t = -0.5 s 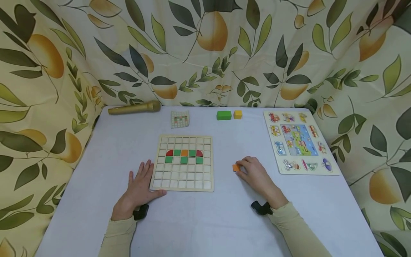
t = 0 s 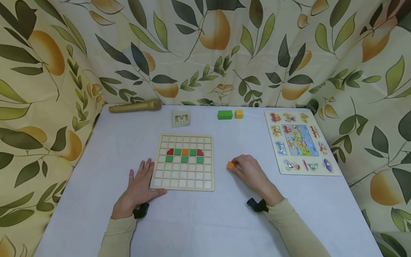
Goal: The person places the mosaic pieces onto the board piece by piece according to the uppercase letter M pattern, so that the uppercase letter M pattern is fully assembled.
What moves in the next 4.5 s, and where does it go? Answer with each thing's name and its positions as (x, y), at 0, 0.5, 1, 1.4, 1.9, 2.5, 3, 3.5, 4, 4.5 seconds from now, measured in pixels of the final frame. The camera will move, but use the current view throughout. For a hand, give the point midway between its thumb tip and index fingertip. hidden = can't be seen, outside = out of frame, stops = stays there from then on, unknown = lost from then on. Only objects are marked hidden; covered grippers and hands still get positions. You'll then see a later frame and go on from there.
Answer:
orange square mosaic tile: (231, 166) (206, 162) (174, 165) (167, 166) stops
orange square mosaic tile: (263, 179) (263, 179) (263, 179) (263, 179) (263, 179) (263, 179) (263, 179) (263, 179) (246, 169) (209, 164)
right hand: (238, 166) (213, 163) (182, 165) (176, 168) (176, 166) (206, 167) (254, 172) (270, 178) (252, 171) (215, 167)

